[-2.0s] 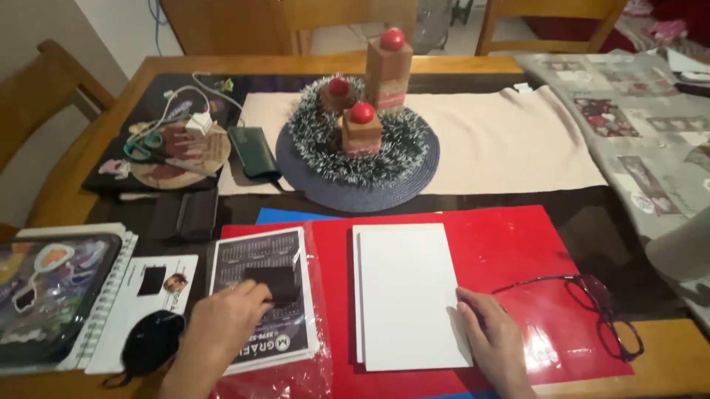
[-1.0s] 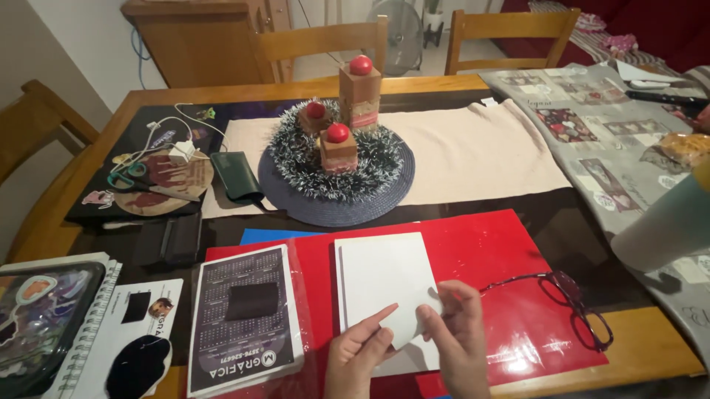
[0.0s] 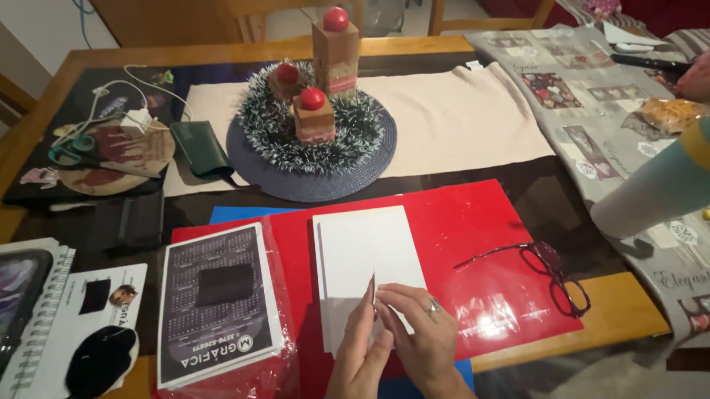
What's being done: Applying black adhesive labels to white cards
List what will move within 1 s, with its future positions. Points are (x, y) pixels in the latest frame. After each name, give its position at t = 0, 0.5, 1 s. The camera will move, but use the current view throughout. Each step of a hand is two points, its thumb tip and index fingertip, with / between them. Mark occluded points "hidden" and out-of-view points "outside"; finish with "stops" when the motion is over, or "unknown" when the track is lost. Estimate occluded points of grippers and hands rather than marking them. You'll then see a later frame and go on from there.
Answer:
black adhesive label: (373, 294) (366, 288) (352, 246)
left hand: (388, 328)/(373, 281) (383, 337)/(370, 284) (379, 292)/(350, 241)
right hand: (380, 304)/(379, 296) (378, 297)/(372, 289) (365, 253)/(358, 244)

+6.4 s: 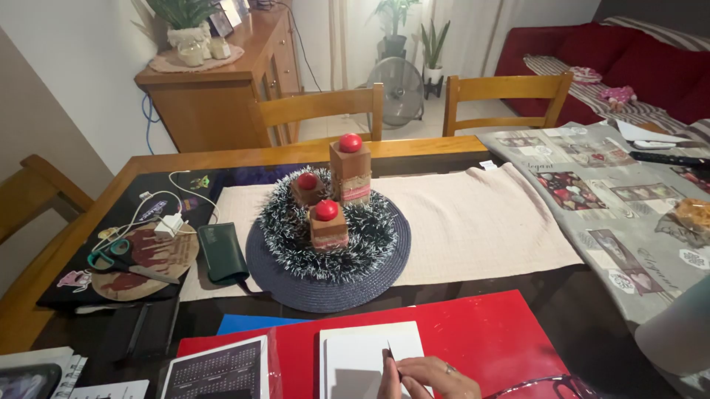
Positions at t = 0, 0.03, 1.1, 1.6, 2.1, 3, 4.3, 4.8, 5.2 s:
black adhesive label: (389, 355) (389, 355) (395, 358) (395, 361) (394, 359) (392, 362) (401, 379) (391, 388) (379, 383)
left hand: (410, 386)/(393, 362) (410, 386)/(395, 362) (407, 368)/(399, 362) unknown
right hand: (406, 373)/(394, 373) (406, 373)/(394, 372) (409, 374)/(401, 370) (403, 379)/(397, 372) (405, 381)/(401, 368) (406, 389)/(402, 375) (410, 387)/(410, 389) (403, 389)/(405, 395) (417, 382)/(416, 389)

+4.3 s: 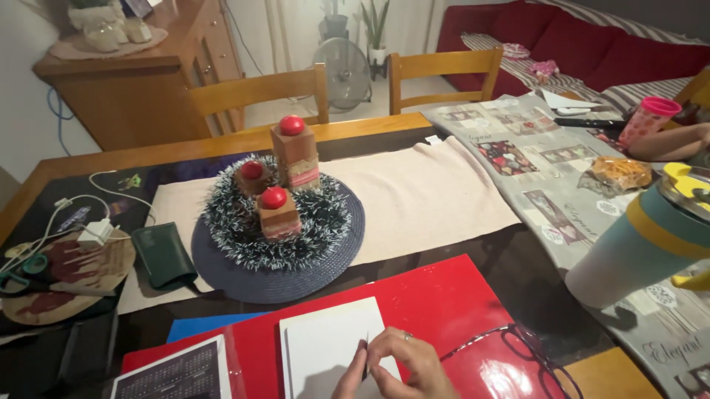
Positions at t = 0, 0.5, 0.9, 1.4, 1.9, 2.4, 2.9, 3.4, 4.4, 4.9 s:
black adhesive label: (365, 357) (355, 368) (344, 365) (289, 372) (290, 375) (338, 346) (404, 303) (393, 303) (372, 309) (340, 343)
small white backing paper: hidden (361, 367) (360, 358) (371, 283) (303, 285) stops
white card: (342, 370) (342, 370) (342, 370) (342, 370) (342, 370) (342, 370) (342, 370) (344, 384) (361, 394) (361, 394)
stack of white cards: (339, 370) (339, 370) (339, 370) (339, 370) (339, 370) (339, 370) (339, 370) (343, 383) (358, 390) (358, 390)
left hand: (367, 375)/(363, 346) (349, 376)/(355, 370) (327, 374)/(332, 376) outside/(263, 394) outside/(264, 379) (304, 374)/(306, 338) outside/(280, 381) outside/(295, 394) outside outside
right hand: (372, 364)/(372, 366) (365, 367)/(367, 373) (379, 357)/(379, 364) (396, 286)/(396, 292) (328, 285)/(311, 271) (364, 332)/(361, 333) (413, 311)/(403, 305) (407, 308)/(394, 301) (390, 309)/(389, 314) (352, 331)/(376, 330)

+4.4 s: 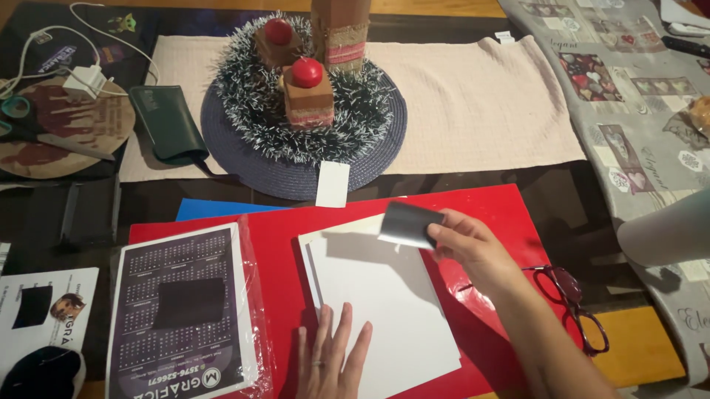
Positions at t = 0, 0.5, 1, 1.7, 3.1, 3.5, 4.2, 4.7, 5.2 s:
black adhesive label: (410, 225) (368, 253) (364, 260) stops
left hand: (365, 359)/(367, 322) (380, 341)/(368, 308) (381, 342)/(367, 310) (380, 342)/(367, 310) (379, 343)/(367, 311) (380, 343)/(367, 311) (378, 342)/(367, 310) (366, 310)/(358, 297) (354, 277)/(343, 241)
right hand: (431, 229)/(428, 233) (383, 243)/(411, 247) (379, 250)/(405, 254) (382, 250)/(397, 258) (379, 252)/(403, 256) (378, 255)/(400, 257) (369, 262)/(407, 250) (381, 256)/(375, 247) (387, 269)/(378, 236)

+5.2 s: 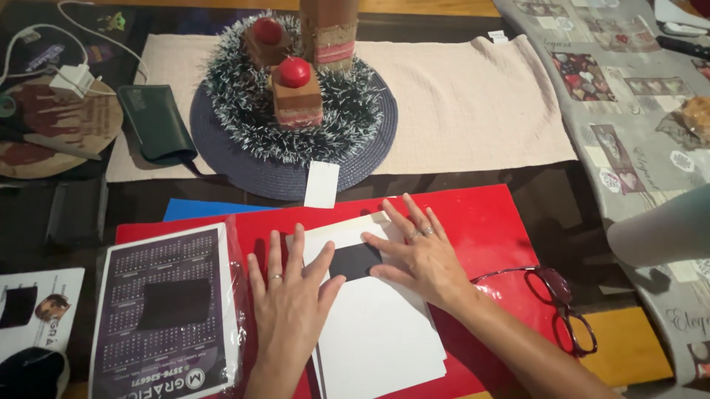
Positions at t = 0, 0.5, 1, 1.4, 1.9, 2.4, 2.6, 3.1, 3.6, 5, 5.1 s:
black adhesive label: (355, 262) (355, 262) (355, 262) (355, 262) (355, 262) (413, 207) (440, 196) (440, 201) (437, 181) (435, 187) (435, 187)
white card: (369, 310) (369, 310) (369, 310) (369, 310) (368, 310) (420, 257) (454, 237) (453, 239) (449, 216) (449, 223) (449, 223)
dark-framed eyeglasses: (562, 310) (562, 310) (583, 304) (605, 305) (613, 313) stops
left hand: (341, 281)/(329, 245) (337, 285)/(322, 243) (330, 325)/(311, 276) (344, 379)/(339, 330) (337, 360)/(344, 335) (331, 352)/(336, 329) (330, 356)/(334, 330) (325, 355)/(336, 331) (324, 354)/(336, 330) (310, 356)/(311, 323) (313, 357)/(311, 324)
right hand: (374, 272)/(365, 240) (408, 285)/(405, 248) (558, 284)/(549, 271) (538, 287)/(533, 277) (413, 323)/(422, 293) (474, 271)/(467, 267) (496, 247)/(490, 249) (496, 245)/(499, 245) (494, 222)/(498, 219) (409, 306)/(417, 261) (410, 310)/(417, 266)

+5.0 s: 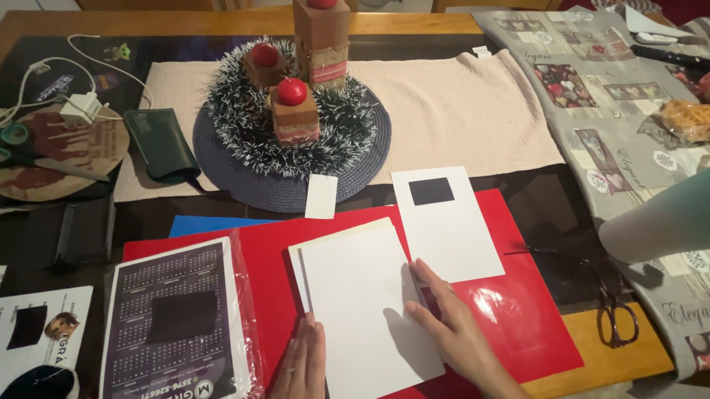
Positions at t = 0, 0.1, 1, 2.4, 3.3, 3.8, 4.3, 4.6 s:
black adhesive label: (182, 317) (182, 317) (182, 317) (182, 317) (182, 317) (182, 317) (183, 309) (291, 329)
left hand: (317, 359)/(317, 325) (319, 359)/(316, 326) (322, 357)/(314, 326) (306, 359)/(311, 323) (346, 395)/(312, 333) (200, 352)/(200, 303) (191, 330)/(196, 313) (285, 330)/(288, 315)
right hand: (411, 305)/(417, 263) (412, 309)/(417, 267) (409, 308)/(417, 262) (430, 314)/(431, 273) (438, 311)/(433, 277) (439, 315)/(439, 272) (432, 325)/(422, 289) (390, 333)/(380, 289)

